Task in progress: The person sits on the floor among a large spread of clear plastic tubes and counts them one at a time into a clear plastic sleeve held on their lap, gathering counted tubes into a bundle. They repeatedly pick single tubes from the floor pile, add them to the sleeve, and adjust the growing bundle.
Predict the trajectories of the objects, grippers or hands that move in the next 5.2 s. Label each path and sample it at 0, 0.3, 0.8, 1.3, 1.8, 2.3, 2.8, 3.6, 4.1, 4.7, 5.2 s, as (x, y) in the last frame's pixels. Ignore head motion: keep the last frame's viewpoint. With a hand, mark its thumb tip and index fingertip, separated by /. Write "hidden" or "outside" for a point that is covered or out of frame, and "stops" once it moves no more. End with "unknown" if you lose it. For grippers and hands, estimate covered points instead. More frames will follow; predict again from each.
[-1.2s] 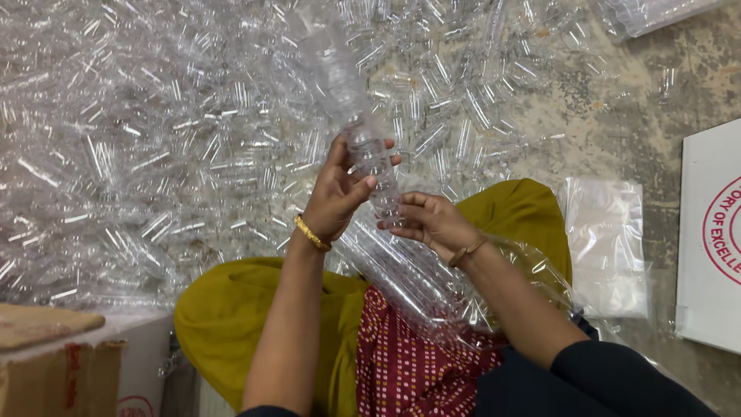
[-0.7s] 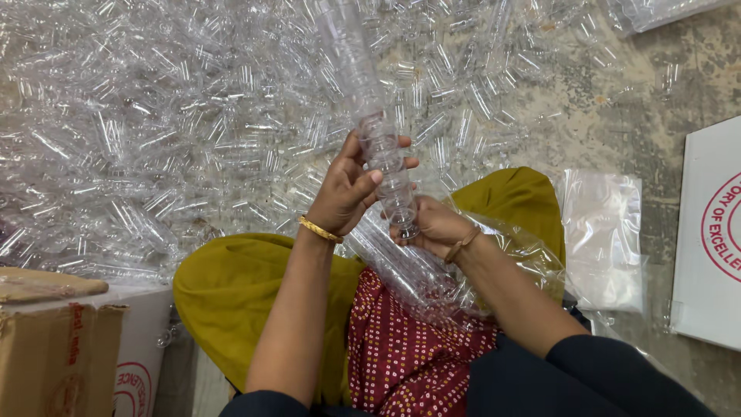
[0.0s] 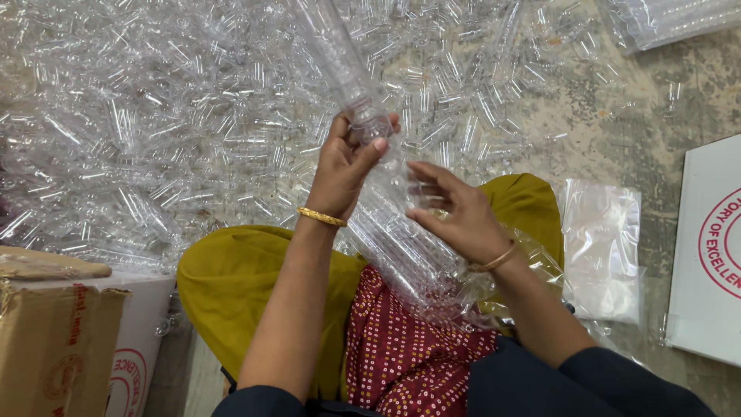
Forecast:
long stack of clear plastic tubes: (359, 102) (396, 131) (405, 120) (373, 116) (388, 110) (365, 156) (372, 168) (378, 167) (404, 164) (574, 318) (490, 255)
clear plastic sleeve with bundled tubes: (428, 261) (428, 261) (428, 261) (428, 261) (428, 261) (428, 261) (428, 261) (428, 261) (428, 261) (450, 259) (444, 256)
left hand: (383, 142)/(371, 107) (387, 192)/(380, 149) (396, 202)/(386, 164) (403, 183)/(382, 147) (408, 192)/(391, 154) (340, 133)/(338, 101) (343, 139)/(361, 125) (354, 144)/(371, 131) (365, 145)/(380, 128) (496, 259)/(510, 247) (588, 353)/(620, 311)
right hand: (408, 218)/(409, 163) (526, 65)/(562, 22) (445, 150)/(463, 112) (412, 201)/(408, 196) (420, 194)/(436, 147) (391, 249)/(405, 207) (397, 262)/(406, 222) (406, 256)/(422, 212) (424, 244)/(447, 205) (592, 359)/(621, 330) (511, 300)/(509, 268)

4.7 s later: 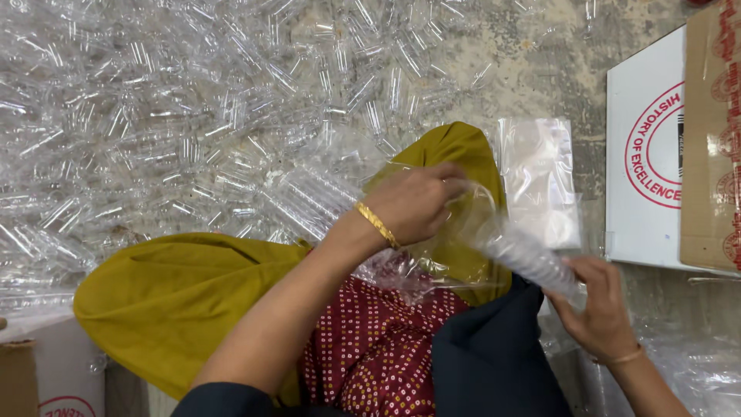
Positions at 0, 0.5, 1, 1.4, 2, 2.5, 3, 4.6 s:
long stack of clear plastic tubes: (527, 255) (440, 210) hidden hidden hidden hidden hidden hidden
clear plastic sleeve with bundled tubes: (388, 226) (388, 223) (413, 228) (386, 230) stops
clear plastic tube: hidden hidden hidden (257, 128) (170, 127) (313, 142) (334, 137) (390, 150)
clear plastic tube: hidden hidden hidden hidden (286, 154) (322, 89) (370, 109) hidden
left hand: (444, 214)/(456, 200) (541, 286)/(565, 241) (394, 186)/(404, 164) (271, 136)/(241, 115) (157, 132)/(116, 109) (324, 167)/(296, 112) (321, 169)/(324, 115) (392, 181)/(391, 115)
right hand: (547, 290)/(569, 258) (468, 250)/(460, 220) (521, 230)/(510, 218) (495, 151)/(496, 133) (309, 155)/(298, 134) (305, 125)/(330, 101) (370, 131)/(381, 86) unknown

